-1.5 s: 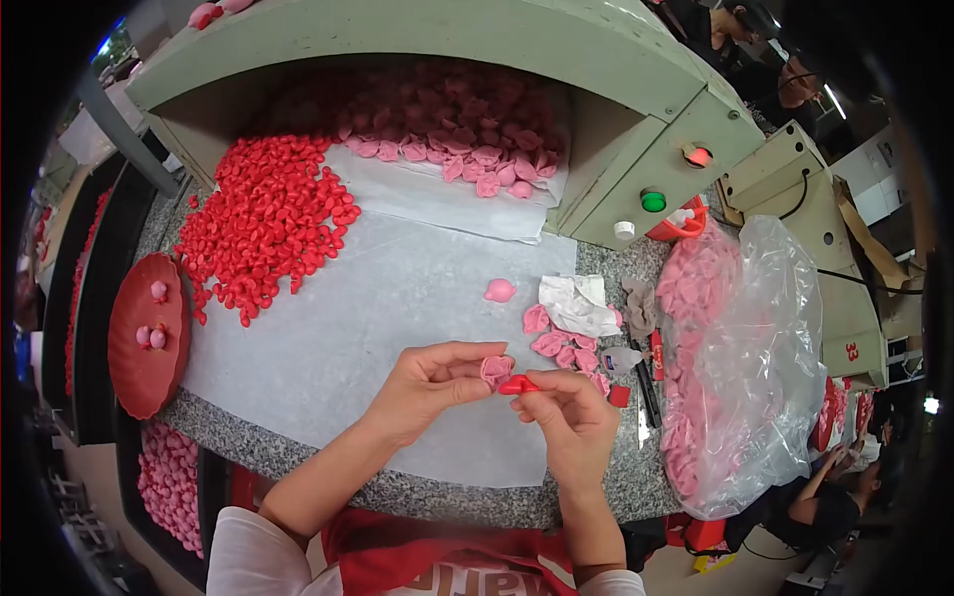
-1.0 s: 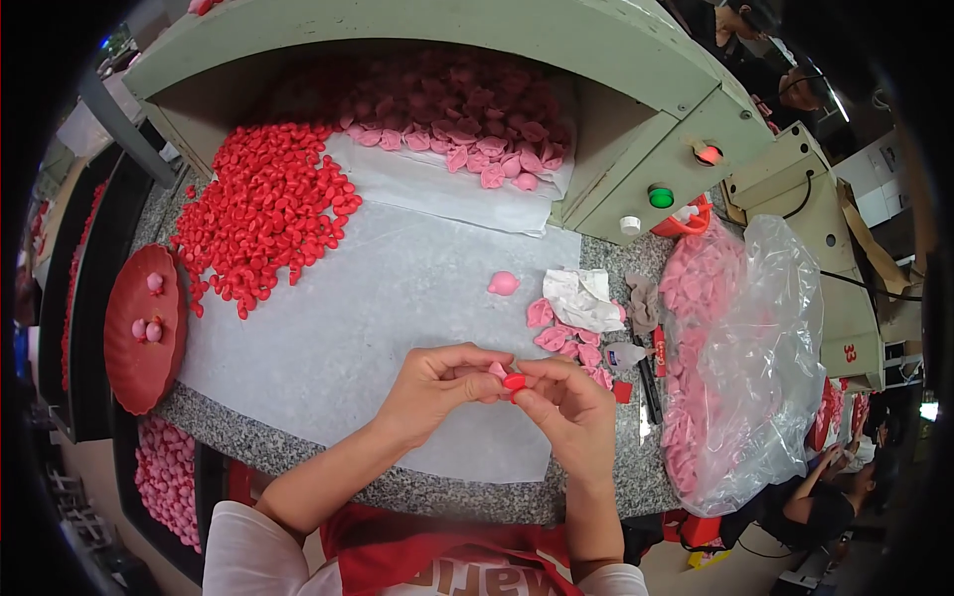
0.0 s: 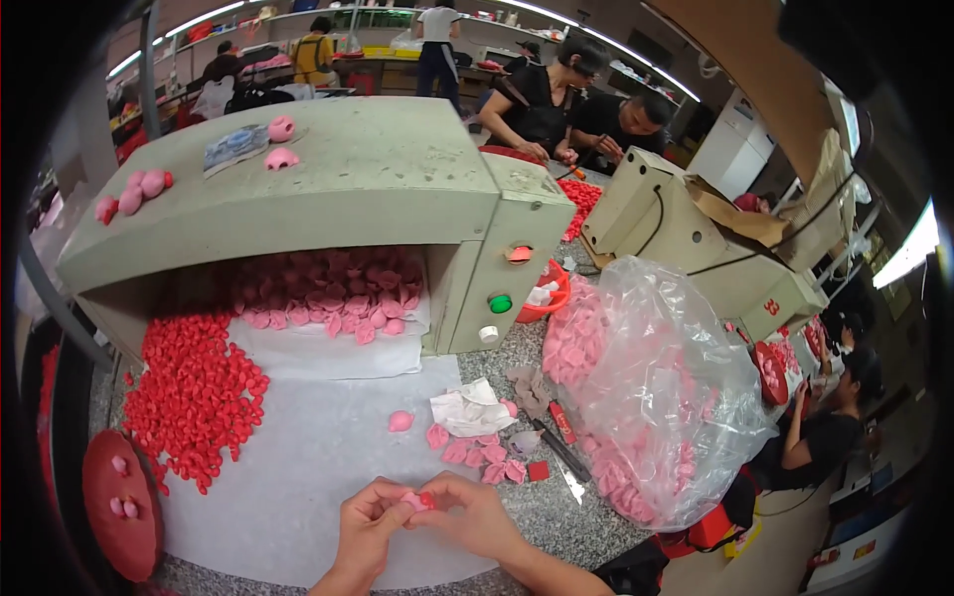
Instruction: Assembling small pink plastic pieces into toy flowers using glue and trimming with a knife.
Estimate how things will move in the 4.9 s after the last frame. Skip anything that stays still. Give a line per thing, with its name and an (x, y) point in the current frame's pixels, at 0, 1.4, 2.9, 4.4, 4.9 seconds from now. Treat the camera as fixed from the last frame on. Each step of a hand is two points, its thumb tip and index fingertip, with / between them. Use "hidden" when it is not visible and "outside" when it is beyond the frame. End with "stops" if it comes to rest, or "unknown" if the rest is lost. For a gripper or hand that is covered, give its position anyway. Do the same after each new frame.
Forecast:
red plastic piece: (425, 501) (429, 498) (403, 505) stops
small glue bottle: (525, 441) (525, 441) (534, 454) (463, 547) (463, 548)
left hand: (409, 502)/(408, 495) (408, 493)/(413, 487) (371, 492)/(396, 461) (374, 491)/(400, 467) (377, 492)/(403, 469)
right hand: (413, 518)/(419, 499) (417, 507)/(429, 494) (521, 463)/(536, 446) (453, 546)/(452, 518) (452, 548)/(450, 521)

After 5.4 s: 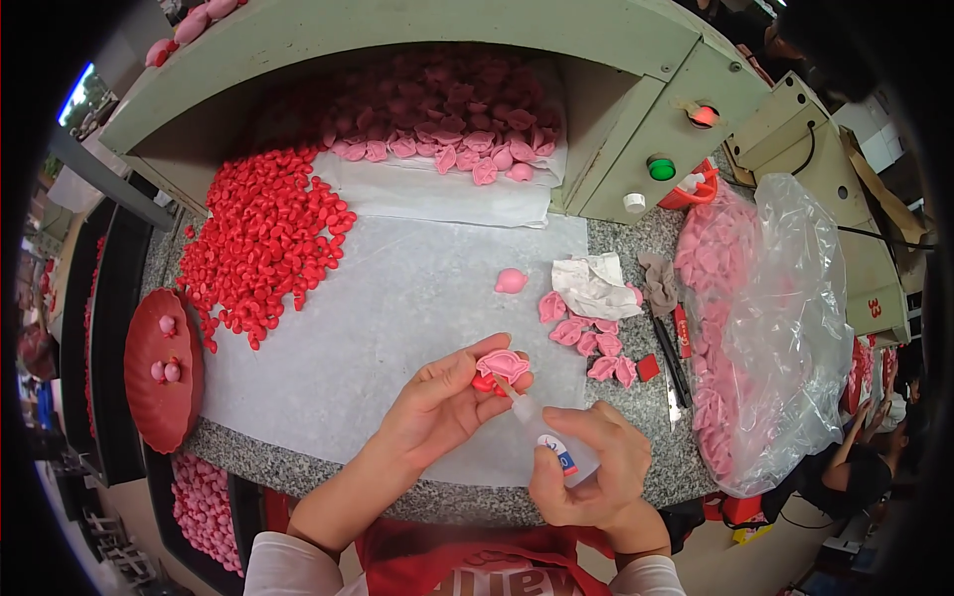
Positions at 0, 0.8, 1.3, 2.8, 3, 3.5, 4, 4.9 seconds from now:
pink plastic half shell: (502, 364) (500, 363) (490, 358) (482, 351) (485, 350) (486, 350) (492, 353) (482, 343)
red plastic piece: (489, 383) (490, 384) (484, 378) (476, 371) (477, 370) (479, 370) (485, 373) (475, 359)
small glue bottle: (560, 448) (577, 440) (583, 435) (582, 437) (577, 438) (577, 440) (563, 449) (677, 368)
left hand: (463, 354)/(505, 338) (465, 361)/(499, 334) (455, 352)/(488, 327) (443, 345)/(482, 322) (444, 341)/(480, 322) (448, 343)/(485, 326) (459, 348)/(485, 326) (449, 333)/(479, 334)
right hand: (549, 445)/(562, 412) (554, 436)/(574, 404) (568, 432)/(579, 401) (567, 436)/(578, 406) (557, 437)/(574, 405) (559, 441)/(575, 409) (547, 447)/(562, 413) (669, 376)/(683, 369)

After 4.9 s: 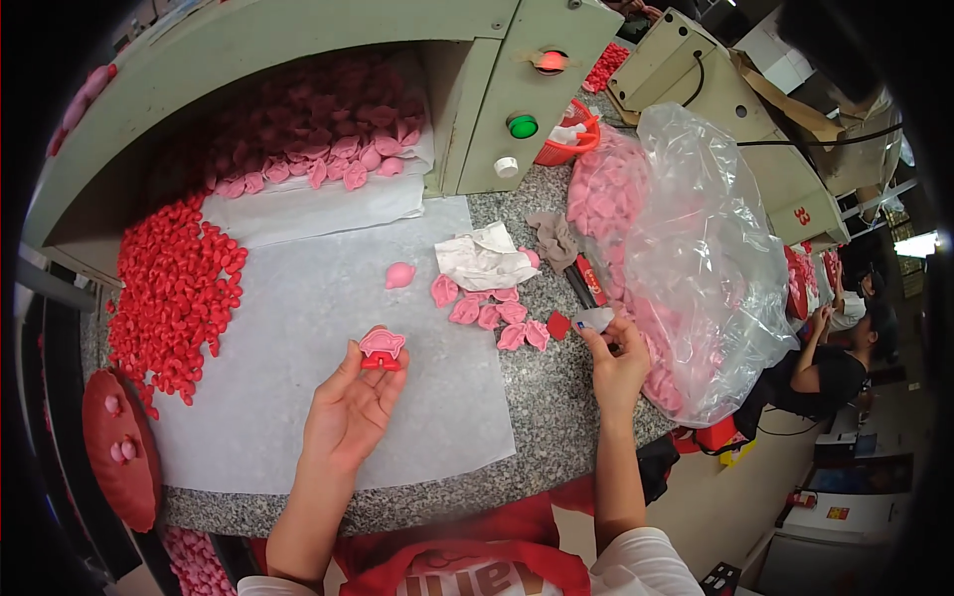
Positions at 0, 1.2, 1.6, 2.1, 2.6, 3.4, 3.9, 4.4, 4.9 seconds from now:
pink plastic half shell: (383, 343) (398, 337) (370, 340) (364, 337) (387, 343) (401, 356) (404, 359) (399, 354) (374, 358)
red plastic piece: (380, 361) (396, 358) (366, 358) (359, 355) (388, 363) (399, 388) (403, 392) (397, 387) hidden
small glue bottle: (593, 319) (561, 280) stops
pink plastic half shell: (537, 335) (542, 335) (506, 370) (463, 410) (471, 363) (397, 374) (390, 371) (384, 369) (421, 395)
left hand: (348, 342)/(379, 335) (354, 337)/(388, 332) (335, 334)/(365, 323) (326, 336)/(354, 328) (344, 348)/(380, 320) (378, 374)/(389, 332) (384, 378)/(396, 336) (384, 369)/(395, 331) (363, 368)/(374, 353)
right hand: (589, 329)/(603, 318) (541, 338)/(542, 314) (457, 413)/(451, 395) (450, 410)/(460, 390) (513, 352)/(471, 318) (420, 390)/(432, 347) unknown

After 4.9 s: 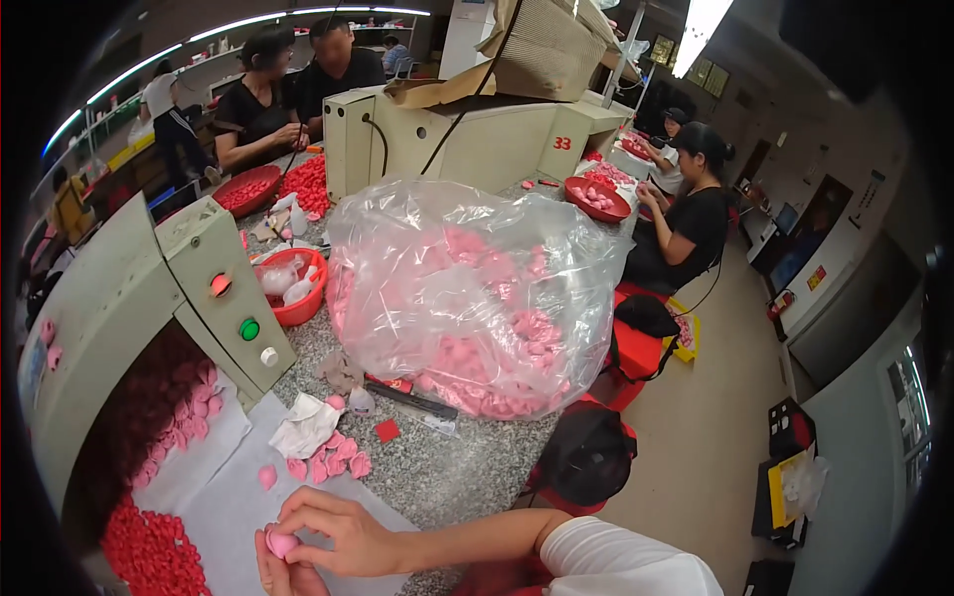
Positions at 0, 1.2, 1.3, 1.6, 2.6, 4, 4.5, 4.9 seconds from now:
pink plastic half shell: (273, 536) (282, 538) (282, 537) (284, 538) (290, 547) (290, 544) (293, 547) (292, 535)
pink plastic half shell: (283, 544) (296, 538) (296, 537) (293, 539) (299, 550) (298, 551) (302, 551) (301, 539)
left hand: (270, 547)/(272, 534) (291, 556)/(270, 533) (290, 556)/(270, 532) (286, 560)/(272, 532) (310, 566)/(279, 543) (289, 563)/(282, 538) (307, 575)/(285, 539) (336, 567)/(280, 529)
right hand: (294, 551)/(284, 530) (307, 553)/(295, 527) (308, 553)/(295, 527) (309, 553)/(296, 528) (312, 561)/(295, 538) (309, 545)/(301, 532) (309, 541)/(304, 528) (304, 522)/(300, 517)

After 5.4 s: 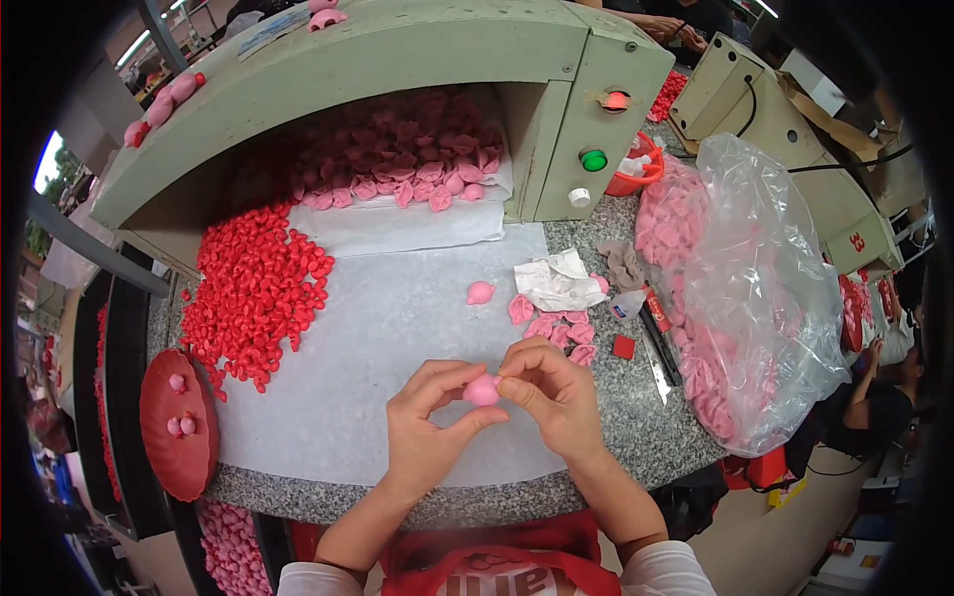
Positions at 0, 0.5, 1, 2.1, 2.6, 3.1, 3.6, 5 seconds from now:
pink plastic half shell: (479, 383) (484, 391) (464, 383) (498, 370) (509, 363) (483, 369) (476, 367) (496, 380)
red plastic piece: hidden (503, 406) (474, 392) (503, 396) (504, 385) (461, 386) (459, 379) (474, 382)
pink plastic half shell: (483, 392) (490, 395) (476, 374) (506, 373) (518, 364) (486, 378) (480, 373) (498, 387)
crumpled white tissue: (556, 282) (556, 282) (556, 282) (556, 282) (556, 282) (556, 282) (558, 282) (532, 361)
left hand: (499, 414)/(482, 368) (491, 399)/(492, 375) (432, 366)/(494, 370) (506, 416)/(468, 363) (486, 394)/(477, 373) (493, 393)/(470, 359) (490, 391)/(471, 359) (499, 403)/(494, 368)
right hand: (504, 384)/(508, 373) (497, 389)/(505, 373) (497, 399)/(488, 357) (524, 368)/(486, 356) (545, 357)/(497, 341) (508, 374)/(481, 347) (571, 302)/(572, 294) (534, 353)/(543, 345)

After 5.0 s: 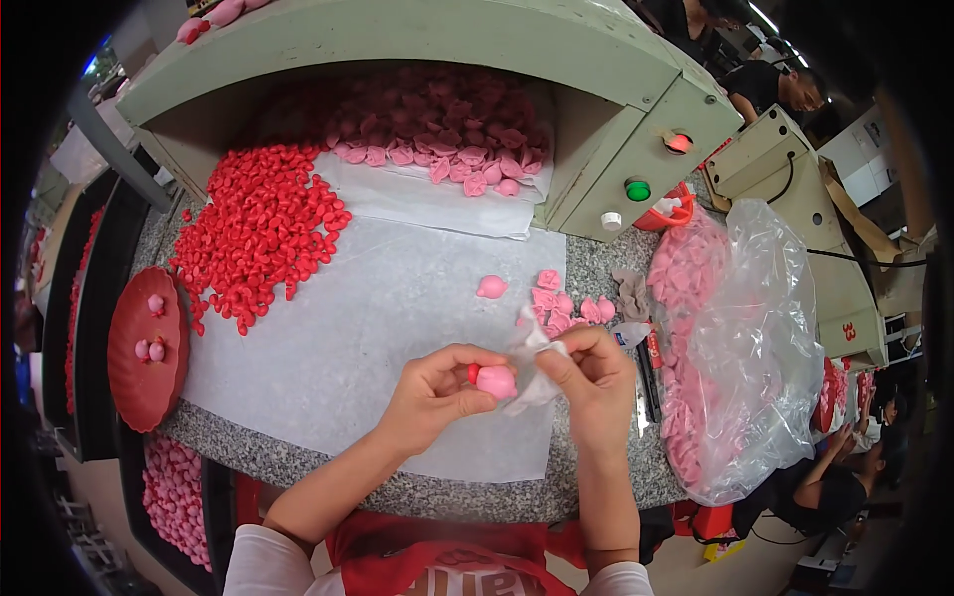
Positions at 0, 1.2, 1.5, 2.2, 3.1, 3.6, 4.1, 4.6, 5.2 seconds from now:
pink plastic half shell: (496, 377) (496, 429) (495, 418) (494, 387) (489, 387) (489, 381) (476, 383) stops
red plastic piece: (474, 374) (492, 406) (498, 392) (482, 380) (478, 391) (471, 382) (464, 360) stops
pink plastic half shell: (496, 384) (496, 423) (495, 412) (494, 393) (489, 396) (488, 389) (479, 378) stops
crumpled white tissue: (534, 367) (573, 288) stops
left hand: (495, 401)/(497, 365) (481, 428)/(520, 412) (480, 411)/(523, 391) (495, 411)/(492, 366) (494, 415)/(487, 380) (483, 410)/(486, 364) (464, 389)/(478, 351) (450, 382)/(478, 359) (456, 380)/(479, 366)
right hand: (540, 359)/(551, 354) (592, 315)/(598, 296) (573, 335)/(575, 319) (504, 403)/(510, 377) (496, 396)/(506, 385) (489, 408)/(505, 380) (475, 413)/(494, 369) (473, 396)/(493, 357) (474, 405)/(497, 358)

